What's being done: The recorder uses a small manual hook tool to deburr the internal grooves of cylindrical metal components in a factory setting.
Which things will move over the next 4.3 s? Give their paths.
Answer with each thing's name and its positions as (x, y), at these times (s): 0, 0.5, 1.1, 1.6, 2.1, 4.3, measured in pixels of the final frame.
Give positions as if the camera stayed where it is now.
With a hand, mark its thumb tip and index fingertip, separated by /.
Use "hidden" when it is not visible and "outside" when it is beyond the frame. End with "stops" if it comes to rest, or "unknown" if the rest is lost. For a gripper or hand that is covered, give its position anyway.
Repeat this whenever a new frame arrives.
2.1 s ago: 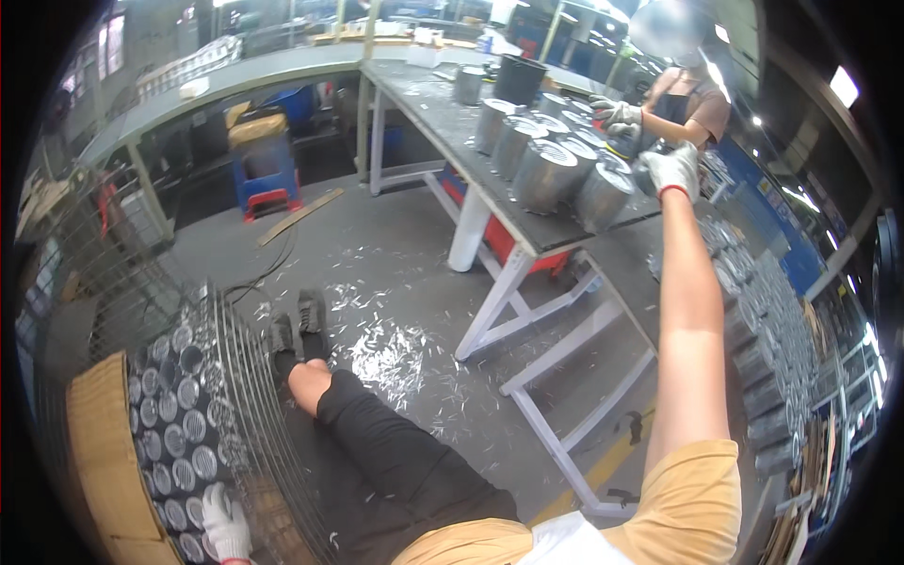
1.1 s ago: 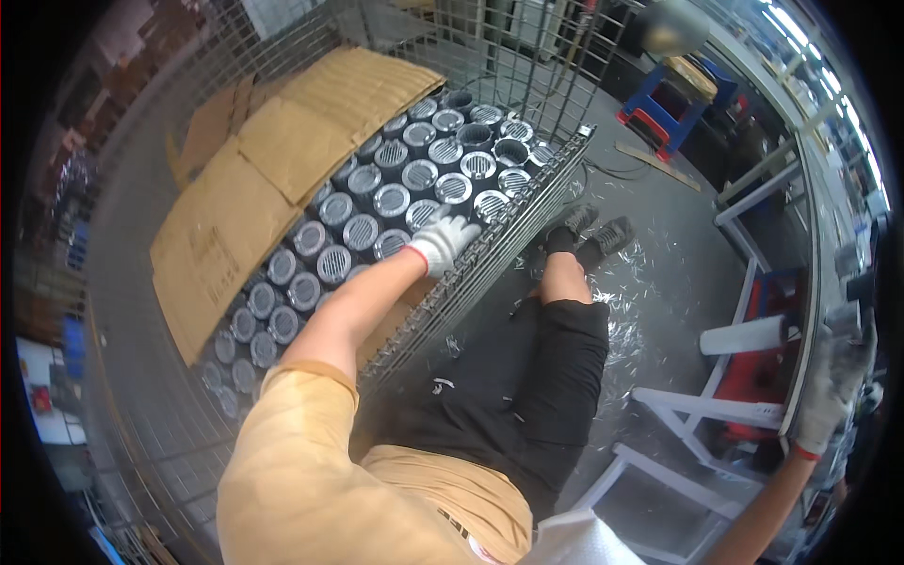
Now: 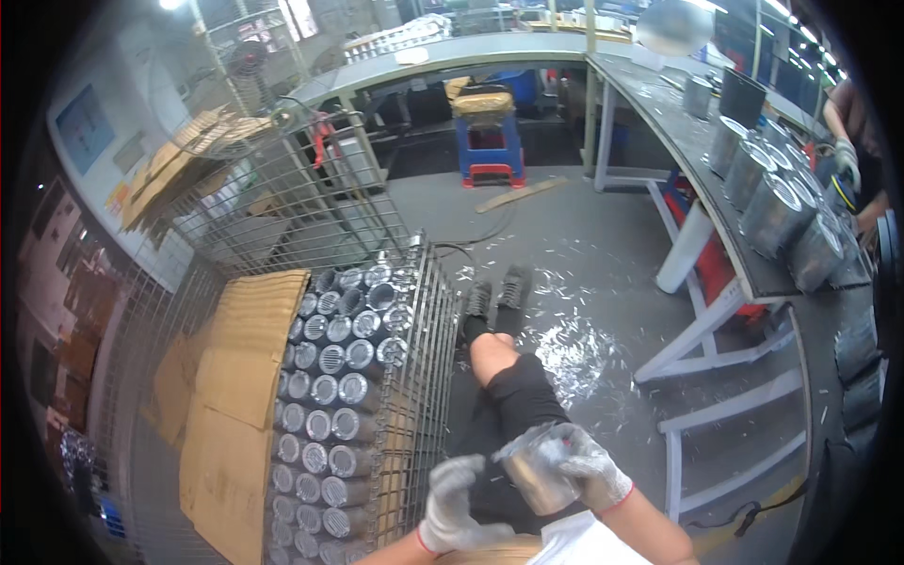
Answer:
thin deburring tool with red handle: hidden (571, 468) (519, 513) (514, 512) (520, 520) (572, 463)
slotted metal cylinder: (540, 470) (492, 494) (452, 527) (438, 523) (440, 527) (504, 469)
left hand: (514, 528)/(478, 464) (448, 487)/(486, 461) (398, 515)/(423, 477) (385, 524)/(413, 474) (386, 527)/(409, 474) (376, 483)/(336, 448)
right hand: (555, 467)/(528, 440) (548, 483)/(560, 444) (552, 537)/(541, 516) (547, 510)/(533, 508) (558, 516)/(548, 512) (526, 499)/(561, 434)

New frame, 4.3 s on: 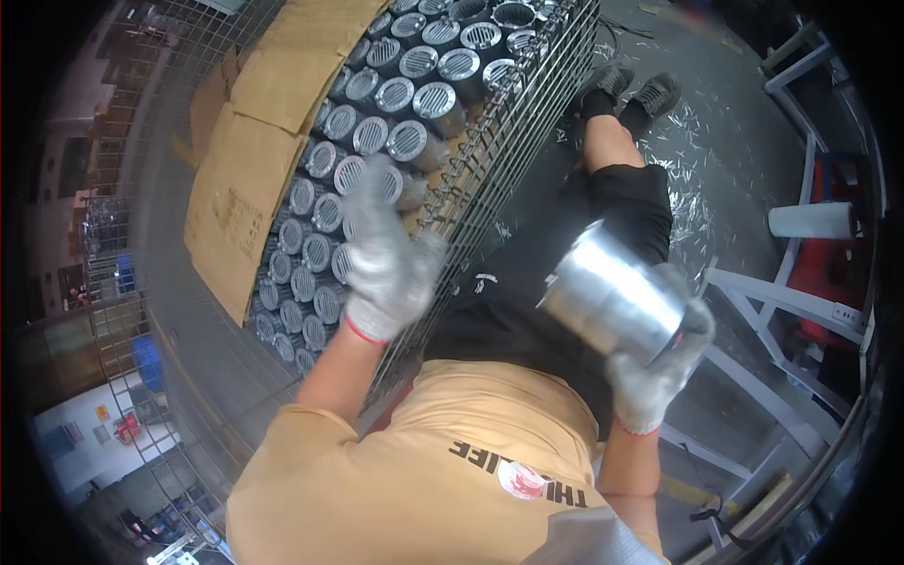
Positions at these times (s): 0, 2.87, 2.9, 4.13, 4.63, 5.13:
thin deburring tool with red handle: (677, 340) (588, 368) (589, 367) (579, 387) (598, 378) (765, 406)
slotted metal cylinder: (612, 297) (491, 336) (491, 336) (495, 334) (486, 330) (455, 289)
left hand: (430, 235)/(397, 168) (462, 309)/(504, 268) (459, 308)/(504, 268) (495, 301)/(506, 262) (436, 287)/(513, 268) (464, 285)/(470, 252)
right hand: (605, 347)/(682, 295) (608, 419)/(608, 392) (609, 413)/(608, 387) (568, 445)/(589, 407) (634, 383)/(623, 377) (621, 337)/(610, 316)

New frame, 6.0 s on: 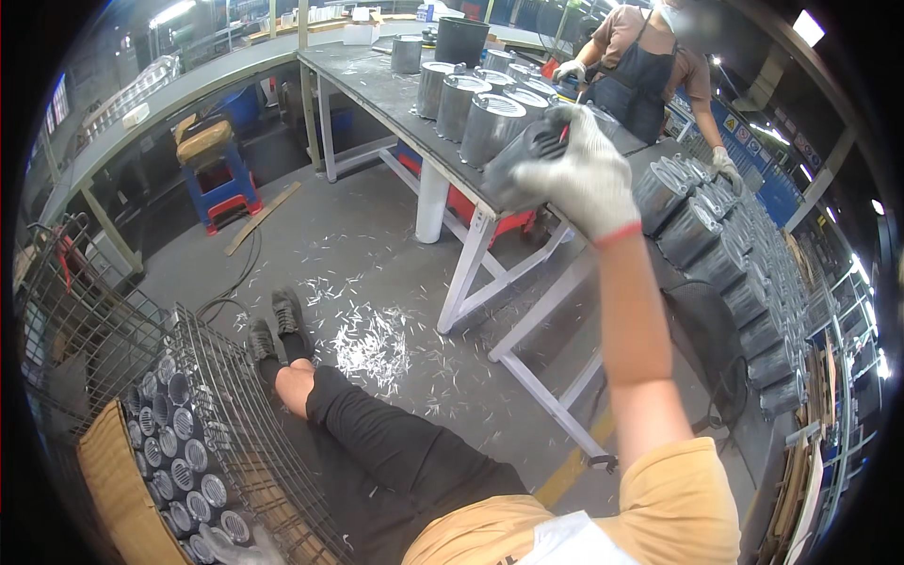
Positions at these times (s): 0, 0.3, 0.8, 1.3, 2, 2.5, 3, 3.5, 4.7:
thin deburring tool with red handle: (564, 133) hidden hidden hidden (412, 442) (411, 447) (410, 451) (409, 455) (388, 482)
slotted metal cylinder: hidden hidden hidden (270, 554) outside (362, 471) (373, 549) (352, 547) (375, 553)
left hand: (248, 532)/(200, 526) (258, 546)/(214, 533) outside/(252, 553) (289, 551)/(246, 548) outside (393, 527)/(345, 518) outside/(338, 512) outside/(324, 525) outside/(343, 539)
right hand: (521, 171)/(562, 115) (522, 141)/(555, 115) (511, 141)/(565, 109) (507, 222)/(542, 185) (406, 474)/(367, 428) (366, 474)/(351, 421) (386, 493)/(355, 443) (418, 441)/(408, 430) (415, 521)/(396, 513)

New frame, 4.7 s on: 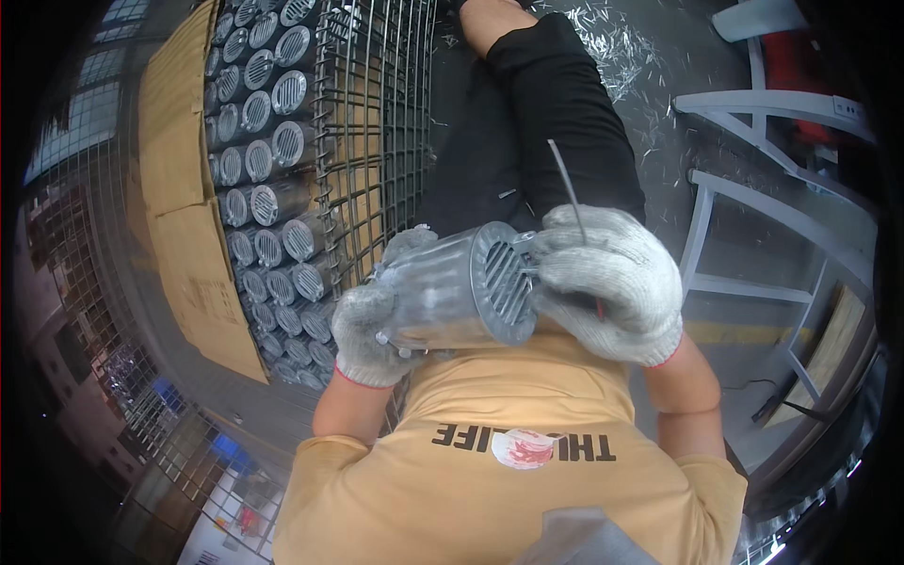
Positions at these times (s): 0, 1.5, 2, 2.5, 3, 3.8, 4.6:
thin deburring tool with red handle: (576, 215) (598, 227) (604, 188) (655, 176) (567, 284) (559, 281) hidden
slotted metal cylinder: (455, 290) (442, 287) (465, 283) (448, 284) (422, 294) (417, 299) (440, 309)
left hand: (373, 294)/(422, 230) (433, 335)/(396, 247) (401, 308)/(356, 194) (326, 326)/(428, 205) (300, 330)/(391, 214) (275, 314)/(389, 229) (303, 338)/(414, 236)
right hand: (551, 292)/(553, 271) (562, 294)/(586, 197) (509, 371)/(587, 193) (584, 343)/(631, 202) (639, 288)/(597, 269) (624, 259)/(585, 264) (566, 344)/(545, 312)

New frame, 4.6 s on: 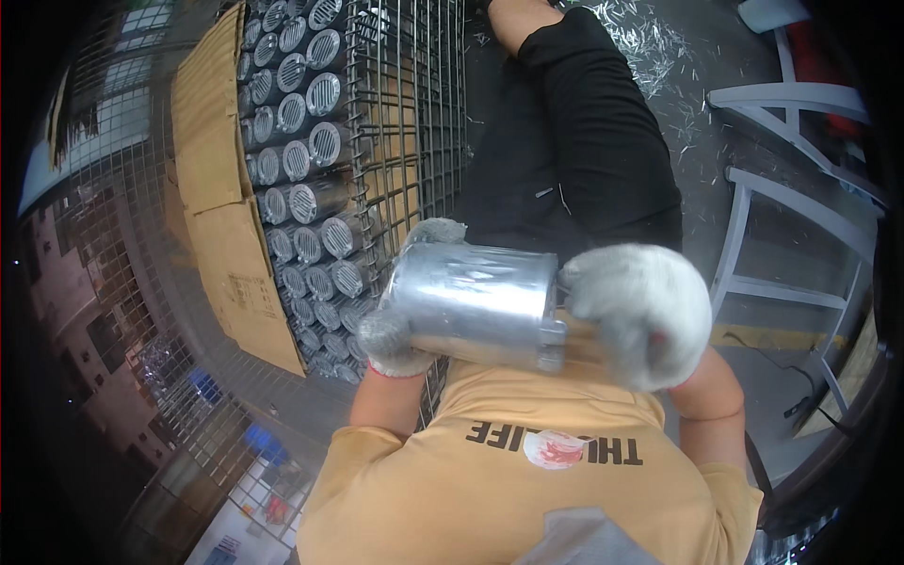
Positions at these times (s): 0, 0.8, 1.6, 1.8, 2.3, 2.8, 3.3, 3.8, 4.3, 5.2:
thin deburring tool with red handle: hidden (637, 302) (587, 316) (547, 318) (574, 313) (605, 292) (714, 191) hidden hidden hidden
slotted metal cylinder: (475, 307) (471, 296) (468, 293) (465, 290) (458, 296) (470, 268) (638, 194) hidden hidden hidden
left hand: (338, 331)/(451, 234) (358, 299)/(457, 219) (354, 308)/(456, 218) (351, 309)/(455, 218) (339, 307)/(438, 218) (348, 279)/(445, 207) (590, 209)/(598, 109) (369, 152)/(324, 103) (392, 299)/(349, 289) (402, 314)/(382, 280)
right hand: (598, 344)/(577, 312) (729, 274)/(682, 304) (629, 303)/(611, 317) (574, 382)/(564, 344) (620, 362)/(594, 337) (631, 276)/(599, 280) (655, 257)/(699, 135) unknown

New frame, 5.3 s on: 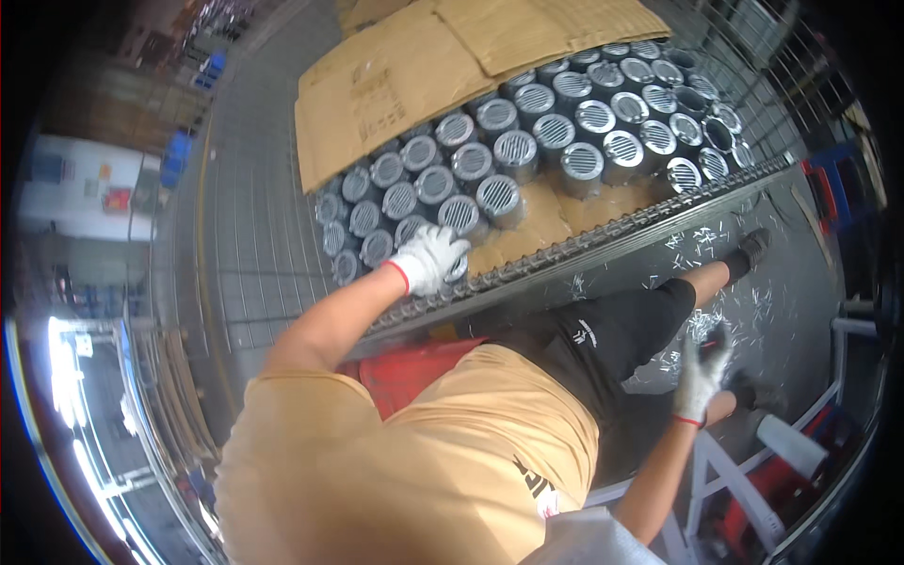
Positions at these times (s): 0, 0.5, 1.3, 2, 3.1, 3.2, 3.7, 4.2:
thin deburring tool with red handle: (710, 345) (664, 385) (663, 422) (638, 465) (635, 467) (640, 470) (615, 468) (594, 449)
slotted metal cylinder: (449, 263) (513, 220) (606, 418) (620, 388) (615, 393) (613, 389) (606, 389) (602, 389)
left hand: (438, 275)/(464, 245) (508, 256)/(507, 181) (620, 409)/(647, 375) (618, 347)/(651, 333) (582, 373)/(650, 335) (578, 363)/(646, 325) (589, 354)/(644, 327) (584, 355)/(643, 320)
right hand: (691, 341)/(723, 326) (652, 374)/(680, 362) (645, 421)/(662, 400) (645, 506)/(638, 476) (648, 484)/(645, 468) (662, 506)/(642, 486) (616, 515)/(615, 479) (574, 489)/(594, 457)

